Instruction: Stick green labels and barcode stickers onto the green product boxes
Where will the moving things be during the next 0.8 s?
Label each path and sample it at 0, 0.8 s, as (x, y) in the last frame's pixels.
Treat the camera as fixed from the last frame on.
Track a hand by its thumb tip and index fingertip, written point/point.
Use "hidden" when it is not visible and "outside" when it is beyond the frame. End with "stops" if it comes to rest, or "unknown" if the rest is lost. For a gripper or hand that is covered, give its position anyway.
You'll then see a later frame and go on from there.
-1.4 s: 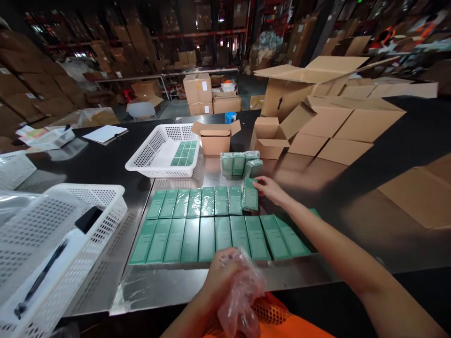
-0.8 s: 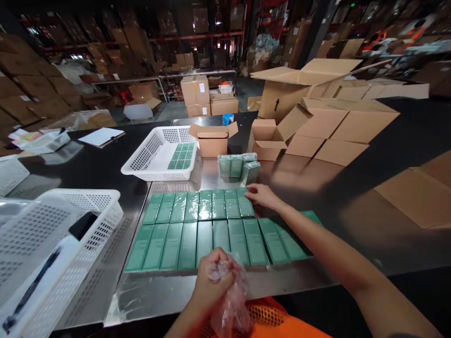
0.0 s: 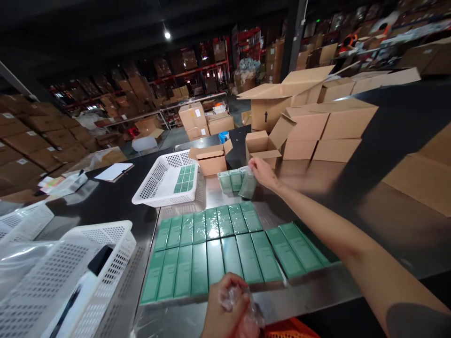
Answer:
crumpled clear plastic wrap: (241, 308) (228, 305)
clear plastic wrapper: (241, 174) (232, 178)
right hand: (250, 166)/(246, 165) (224, 173)/(224, 169)

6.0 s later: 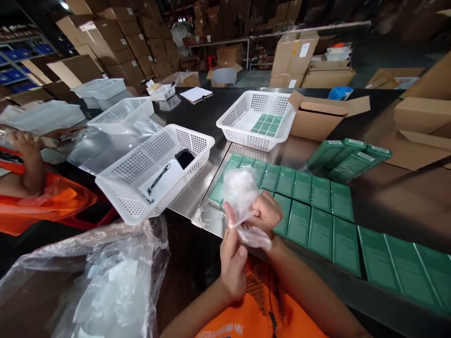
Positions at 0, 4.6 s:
green product box: (363, 160) outside
right hand: (248, 204)/(259, 222) outside

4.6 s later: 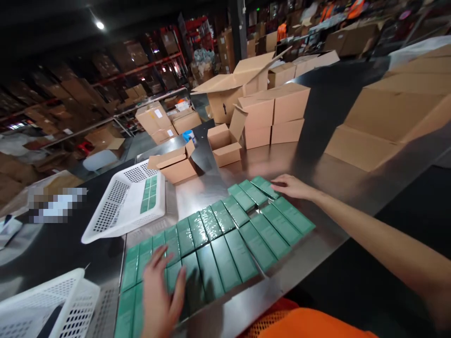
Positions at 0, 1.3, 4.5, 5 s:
green product box: (253, 192) (259, 201) (257, 194) (257, 194)
sheet of green labels: (149, 193) (149, 193) (149, 193) (158, 183)
right hand: (271, 187)/(271, 184) (286, 226)/(266, 192) (298, 185)/(299, 184) (300, 186)/(299, 184)

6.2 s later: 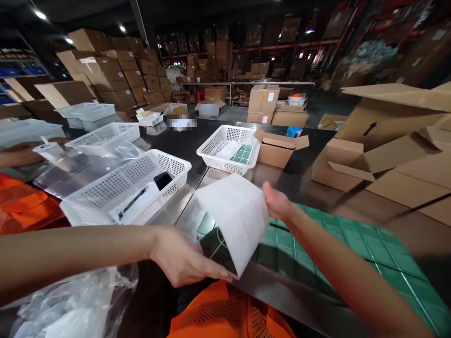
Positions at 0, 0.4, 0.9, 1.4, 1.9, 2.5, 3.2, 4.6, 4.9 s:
sheet of green labels: (231, 221) (247, 208) (196, 187) (181, 259) (205, 230) (186, 247) (178, 235) (176, 241) (185, 252)
green label sticker: hidden hidden hidden hidden hidden (209, 226) (198, 227) (201, 237) (208, 218)
left hand: (204, 257)/(222, 257) (195, 201)/(217, 213) (188, 197)/(199, 198) (178, 250)/(195, 247) (171, 225)/(181, 219) (177, 236)/(178, 229) (170, 219)/(167, 216) (169, 216)/(167, 223) (195, 224)/(195, 231)

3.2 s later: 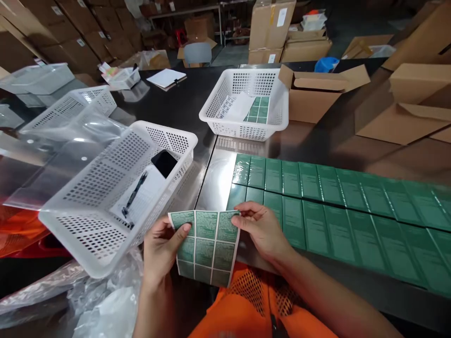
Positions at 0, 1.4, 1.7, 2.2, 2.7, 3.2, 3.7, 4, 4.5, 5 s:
sheet of green labels: (206, 244) (201, 239) (219, 258) (226, 256) (227, 256) (224, 251) (218, 232) (219, 235) (222, 241) (245, 265)
green label sticker: (228, 226) (241, 248) (237, 209) (234, 210) (235, 210) (235, 210) (238, 206) stops
green label sticker: hidden hidden hidden hidden hidden hidden hidden hidden (263, 260) (271, 211)
left hand: (190, 224)/(184, 220) (184, 212)/(185, 220) (223, 220)/(223, 226) (228, 216)/(224, 229) (228, 216)/(223, 229) (216, 212)/(209, 226) (194, 196)/(196, 214) (197, 197)/(198, 213) (200, 194)/(200, 206) (245, 223)/(241, 231)
right hand: (229, 220)/(232, 210) (250, 240)/(246, 246) (242, 195)/(242, 197) (239, 196)/(241, 183) (239, 197)/(241, 184) (239, 201)/(244, 181) (225, 234)/(224, 225) (234, 226)/(227, 224) (263, 275)/(257, 282) (263, 200)/(262, 201)

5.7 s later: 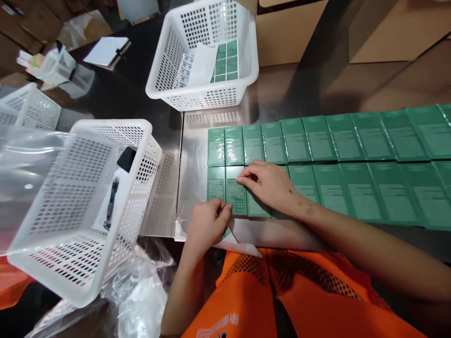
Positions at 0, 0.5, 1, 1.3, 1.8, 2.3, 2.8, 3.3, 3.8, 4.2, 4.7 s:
sheet of green labels: (236, 244) (223, 232) (205, 225) (204, 230) (201, 234) (192, 233) (245, 268) (251, 264) (254, 262) (252, 270) (231, 244)
green label sticker: hidden hidden hidden (199, 214) (199, 212) (251, 286) (262, 198) stops
left hand: (229, 205)/(225, 218) (197, 194)/(197, 209) (178, 199)/(193, 200) (188, 215)/(190, 201) (182, 217)/(181, 199) (168, 205)/(168, 193) (252, 213)/(247, 223) (254, 209)/(249, 225) (252, 207)/(249, 225) (243, 213)/(239, 229) (203, 196)/(201, 206)
right hand: (239, 178)/(241, 182) (240, 191)/(243, 178) (213, 218)/(209, 211) (214, 209)/(208, 203) (206, 219)/(198, 220) (269, 280)/(268, 285) (262, 180)/(266, 184) (257, 179)/(262, 182) (256, 180)/(263, 183) (255, 178)/(265, 155) (268, 223)/(261, 200)

